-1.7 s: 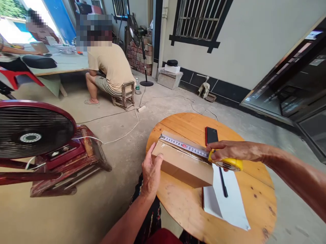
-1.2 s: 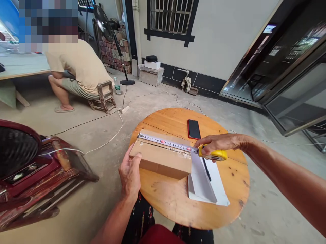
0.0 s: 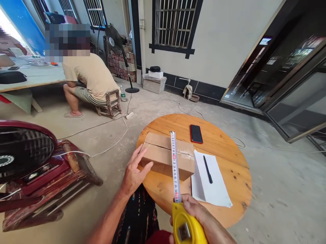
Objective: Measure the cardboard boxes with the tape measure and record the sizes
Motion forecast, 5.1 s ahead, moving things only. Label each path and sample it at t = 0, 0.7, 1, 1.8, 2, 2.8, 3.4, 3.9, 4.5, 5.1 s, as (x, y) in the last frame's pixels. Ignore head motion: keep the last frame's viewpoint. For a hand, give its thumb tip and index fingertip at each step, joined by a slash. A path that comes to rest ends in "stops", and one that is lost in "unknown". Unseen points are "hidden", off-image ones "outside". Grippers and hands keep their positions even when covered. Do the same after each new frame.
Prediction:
yellow tape measure: (186, 227) (178, 210) (179, 193) (190, 195) (205, 179) (202, 171) (185, 199) (184, 206) (184, 210) (208, 202)
left hand: (150, 162)/(148, 148) (153, 159)/(150, 148) (153, 159)/(150, 148) (152, 159)/(148, 147) (153, 162)/(140, 148) (150, 174)/(146, 157) (150, 173)/(148, 161) (151, 173)/(147, 161) (150, 173)/(148, 160) (139, 166)/(136, 153)
right hand: (185, 196)/(178, 204) (176, 180)/(171, 191) (174, 169)/(168, 179) (186, 172)/(181, 172) (203, 165)/(200, 162) (197, 154)/(194, 157) (178, 175)/(172, 183) (178, 180)/(171, 187) (177, 183)/(171, 191) (195, 194)/(188, 193)

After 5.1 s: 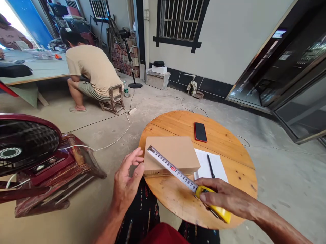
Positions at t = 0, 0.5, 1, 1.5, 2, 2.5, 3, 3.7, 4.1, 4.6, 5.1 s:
brown cardboard box: (171, 155) (171, 155) (171, 155) (169, 156) (169, 141) (166, 141) stops
yellow tape measure: (213, 204) (213, 209) (180, 172) (172, 135) stops
black pen: (210, 167) (210, 167) (210, 167) (210, 167) (213, 166) (247, 186) (274, 204) (272, 201) (241, 171) (224, 164) (221, 165)
white paper sheets: (210, 169) (210, 169) (210, 169) (210, 169) (210, 169) (220, 178) (218, 179) (216, 178) (214, 179) (212, 177) (212, 175)
left hand: (143, 164)/(140, 150) (145, 163)/(142, 156) (158, 172)/(160, 167) (162, 171)/(165, 163) (161, 152)/(163, 143) (220, 213)/(227, 204) (201, 195)/(209, 198) (202, 200)/(206, 196) (201, 180)/(204, 182) (200, 174)/(204, 178) (201, 172)/(207, 169)
right hand: (200, 197)/(192, 194) (202, 203)/(193, 191) (178, 183)/(175, 162) (200, 147)/(197, 147) (214, 175)/(214, 179) (249, 188)/(238, 184) (272, 204)/(266, 201) (263, 190)/(255, 190) (229, 164)/(223, 164) (213, 159)/(211, 164) (211, 160)/(209, 164)

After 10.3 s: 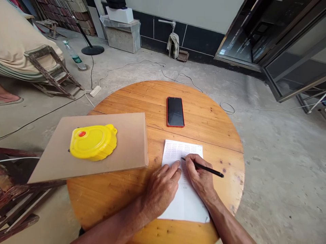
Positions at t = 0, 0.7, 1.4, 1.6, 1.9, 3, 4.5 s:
black pen: (202, 167) (202, 168) (204, 167) (203, 167) (203, 167) (206, 161) hidden
white paper sheets: (183, 182) (184, 181) (184, 181) (184, 181) (183, 181) (184, 183) (183, 191)
left hand: (174, 175)/(182, 171) (175, 174)/(182, 171) (175, 176)/(183, 172) (174, 175)/(183, 171) (174, 175)/(183, 171) (175, 179)/(182, 173) (137, 239)/(144, 227)
right hand: (188, 158)/(186, 162) (187, 159)/(185, 163) (188, 158)/(186, 162) (188, 158)/(186, 162) (189, 158)/(186, 162) (196, 153)/(194, 147) (85, 159)/(90, 121)

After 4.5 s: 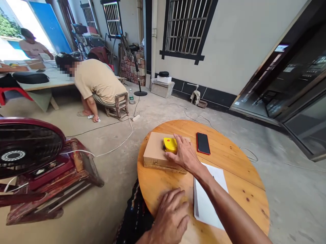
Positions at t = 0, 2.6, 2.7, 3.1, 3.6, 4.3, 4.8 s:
yellow tape measure: (171, 145) (192, 220) (193, 221) (190, 236) outside (225, 165) (221, 159)
left hand: (185, 215)/(189, 208) (169, 212)/(172, 199) (172, 213)/(175, 201) (181, 221)/(180, 220) (138, 191)/(134, 197) (147, 148)/(146, 155) (151, 149)/(148, 156)
right hand: (168, 152)/(172, 136) (199, 232)/(188, 203) (196, 233)/(187, 202) outside/(179, 210) outside/(201, 243) (224, 169)/(208, 159) (218, 161)/(205, 160)

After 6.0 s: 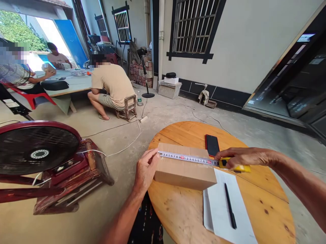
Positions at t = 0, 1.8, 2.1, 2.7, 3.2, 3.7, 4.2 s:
brown cardboard box: (184, 167) (183, 167) (183, 168) (182, 167) (182, 166) (175, 161) (176, 161)
yellow tape measure: (234, 165) hidden outside (208, 231) (219, 211) (211, 179) (210, 170)
left hand: (157, 154)/(160, 150) (163, 171)/(163, 160) (163, 172)/(163, 160) (162, 174)/(153, 156) (162, 174)/(154, 159) (156, 163)/(146, 149) (158, 157)/(152, 146)

